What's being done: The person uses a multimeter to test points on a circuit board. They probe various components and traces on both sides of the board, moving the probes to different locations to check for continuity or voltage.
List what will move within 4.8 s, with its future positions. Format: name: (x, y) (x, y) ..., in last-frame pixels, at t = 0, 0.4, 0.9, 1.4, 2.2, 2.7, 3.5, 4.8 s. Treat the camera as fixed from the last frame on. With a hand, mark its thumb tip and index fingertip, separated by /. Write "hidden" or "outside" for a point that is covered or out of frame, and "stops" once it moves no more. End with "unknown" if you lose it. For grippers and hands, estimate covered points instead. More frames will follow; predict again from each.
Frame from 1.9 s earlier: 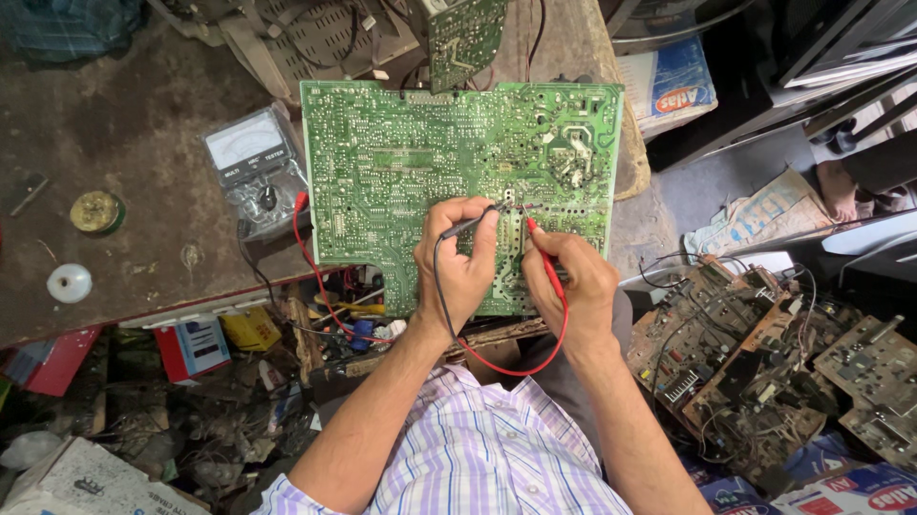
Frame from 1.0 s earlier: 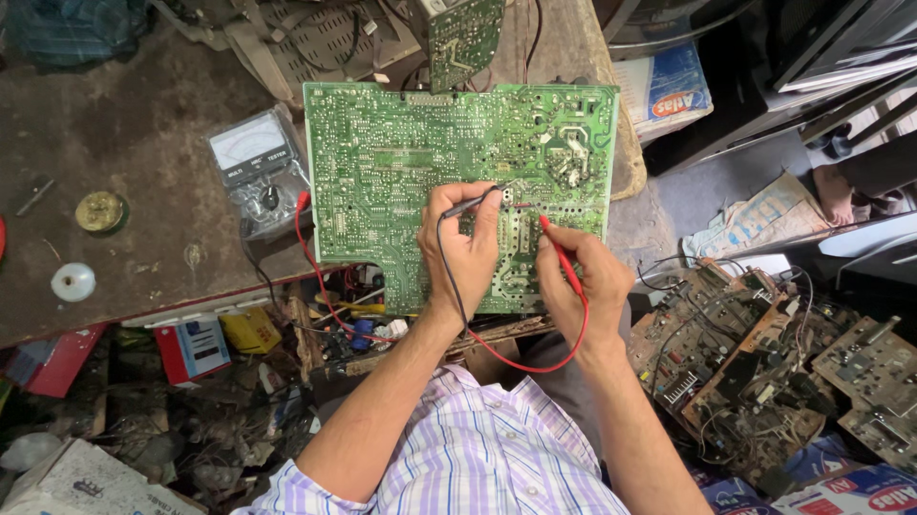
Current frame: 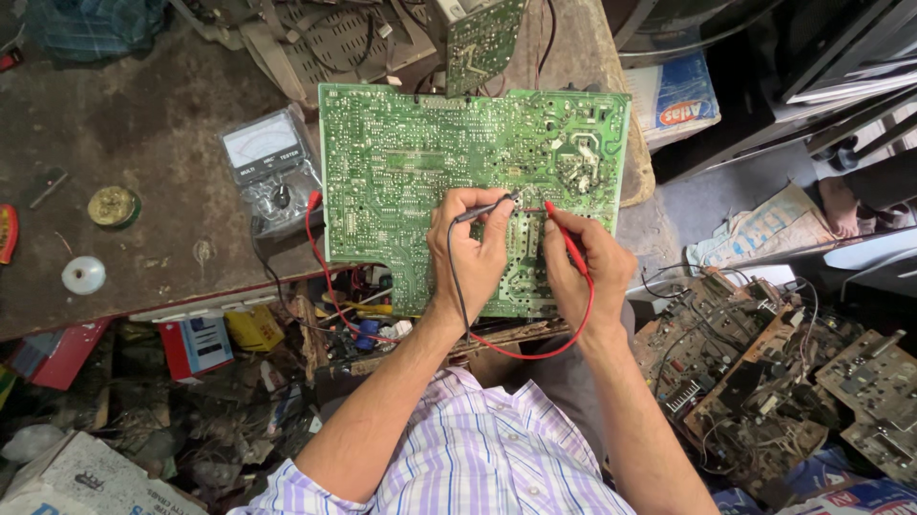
black multimeter probe: (481, 209) (483, 209) (489, 209) (488, 214) (588, 126) (581, 123) (564, 100) (580, 122)
red multimeter probe: (566, 239) (565, 238) (564, 237) (561, 240) (642, 242) (640, 240) (631, 246) (623, 236)
left hand: (507, 205)/(494, 199) (506, 204)/(493, 199) (510, 205)/(493, 201) (511, 208)/(497, 205) (620, 145)/(603, 133) (611, 151)/(589, 143) (600, 122)/(585, 113) (607, 155)/(581, 139)
right hand: (551, 223)/(557, 211) (548, 221)/(552, 212) (549, 219)/(551, 213) (551, 224)/(556, 215) (631, 227)/(643, 220) (627, 220)/(637, 214) (621, 227)/(625, 228) (612, 218)/(616, 217)

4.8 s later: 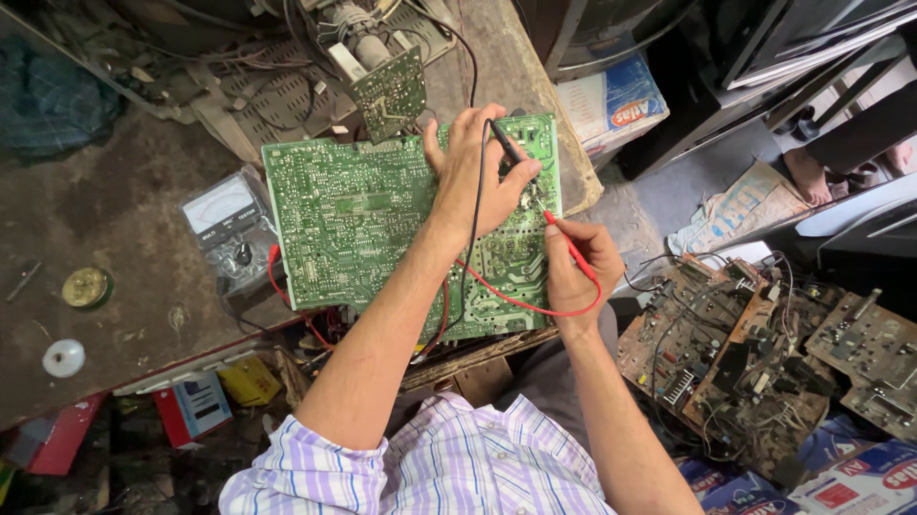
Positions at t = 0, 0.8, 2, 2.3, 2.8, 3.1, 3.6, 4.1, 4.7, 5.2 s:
red multimeter probe: (569, 245) (570, 234) (577, 241) (578, 240) (576, 236) (575, 235) (572, 231) (571, 233) (570, 233) (589, 254)
right hand: (555, 229)/(559, 228) (557, 215)/(561, 218) (564, 220)/(568, 223) (564, 220)/(568, 221) (561, 217)/(564, 216) (561, 217)/(564, 215) (559, 216)/(561, 214) (557, 216)/(559, 214) (557, 216)/(560, 214) (574, 238)/(579, 235)

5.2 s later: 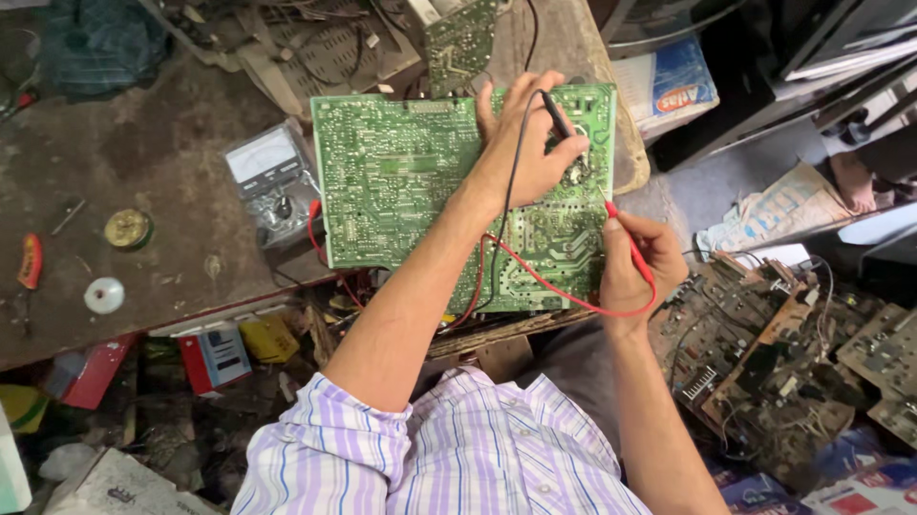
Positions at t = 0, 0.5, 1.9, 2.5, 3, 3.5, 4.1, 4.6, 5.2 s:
black multimeter probe: (559, 119) (560, 151) (497, 248) (497, 252) (501, 252) (496, 250) stops
red multimeter probe: (629, 242) (634, 316) (605, 289) (591, 289) (588, 295) (583, 297) (581, 296) (592, 311) (612, 301)
left hand: (583, 147)/(562, 141) (588, 164)/(568, 157) (527, 245)/(514, 236) (527, 251)/(512, 241) (530, 251)/(517, 241) (528, 249)/(515, 239) stops
right hand: (615, 224)/(620, 221) (619, 300)/(629, 295) (589, 270)/(597, 269) (574, 268)/(583, 268) (573, 269)/(581, 270) (567, 272)/(575, 272) (565, 273)/(573, 273) (580, 285)/(587, 289) (597, 286)/(606, 282)

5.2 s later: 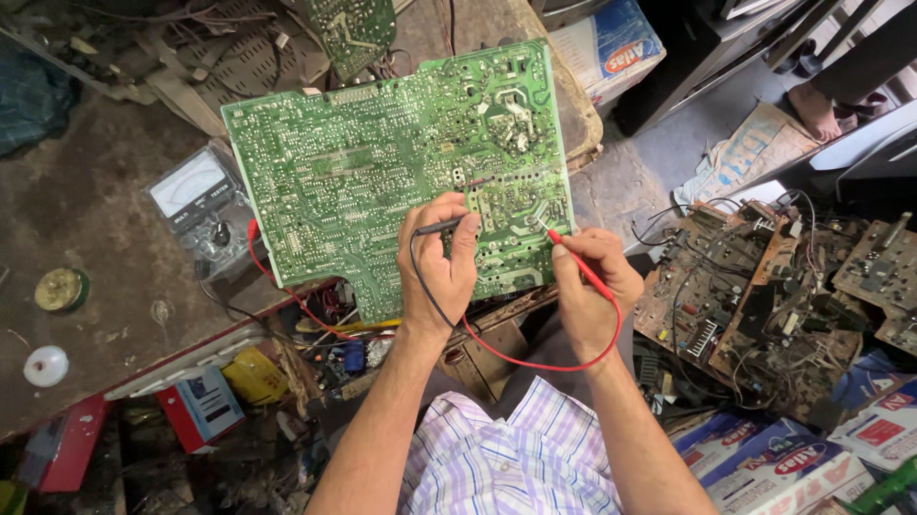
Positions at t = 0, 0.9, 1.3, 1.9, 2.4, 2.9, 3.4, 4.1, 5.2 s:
red multimeter probe: (576, 262) (569, 262) (575, 263) (573, 262) (575, 279) (568, 283) (560, 285) (570, 279) (573, 270)
right hand: (558, 249)/(566, 242) (553, 250)/(559, 244) (558, 249)/(563, 246) (560, 252)/(565, 248) (560, 257)/(568, 259) (556, 264)/(563, 262) (553, 268)/(562, 265) (557, 263)/(566, 258) (558, 256)/(566, 251)

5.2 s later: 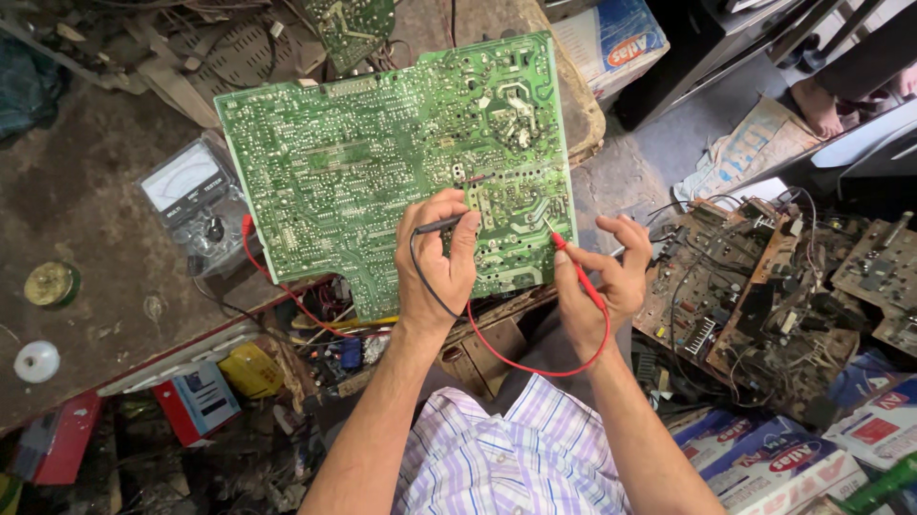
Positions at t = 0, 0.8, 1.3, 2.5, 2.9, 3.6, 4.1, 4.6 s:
red multimeter probe: (576, 267) (578, 257) (578, 248) (572, 262) (577, 252) (580, 251) (586, 261) (576, 264)
right hand: (560, 253)/(568, 249) (561, 245)/(571, 240) (559, 234)/(570, 228) (554, 252)/(565, 241) (560, 241)/(568, 232) (559, 240)/(566, 232) (564, 250)/(571, 240) (557, 252)/(561, 244)

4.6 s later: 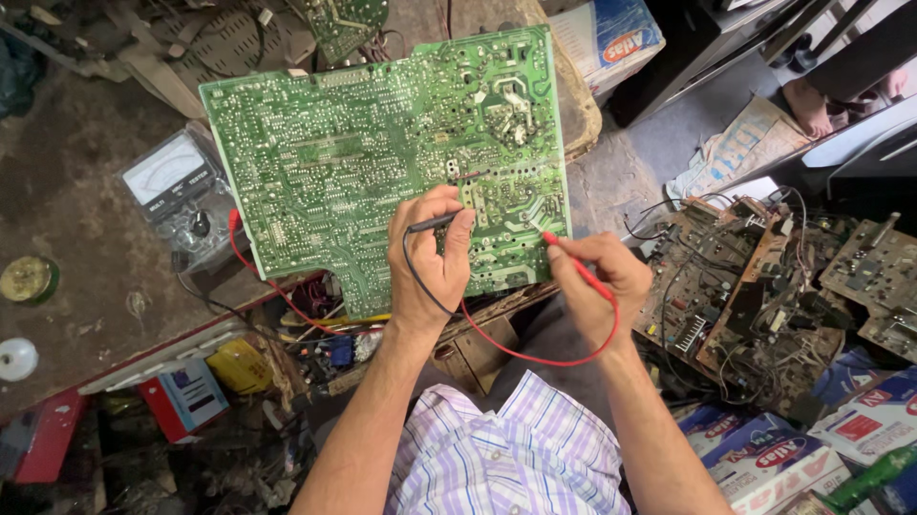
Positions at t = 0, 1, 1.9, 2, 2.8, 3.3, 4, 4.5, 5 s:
red multimeter probe: (576, 263) (572, 261) (575, 269) (568, 274) (565, 280) (565, 279) (553, 267) (546, 271) (568, 266)
right hand: (557, 251)/(561, 243) (556, 245)/(560, 243) (560, 248)/(567, 247) (559, 252)/(566, 254) (551, 263)/(558, 262) (550, 260)/(558, 260) (539, 250)/(549, 251) (533, 253)/(545, 256) (551, 244)/(561, 250)

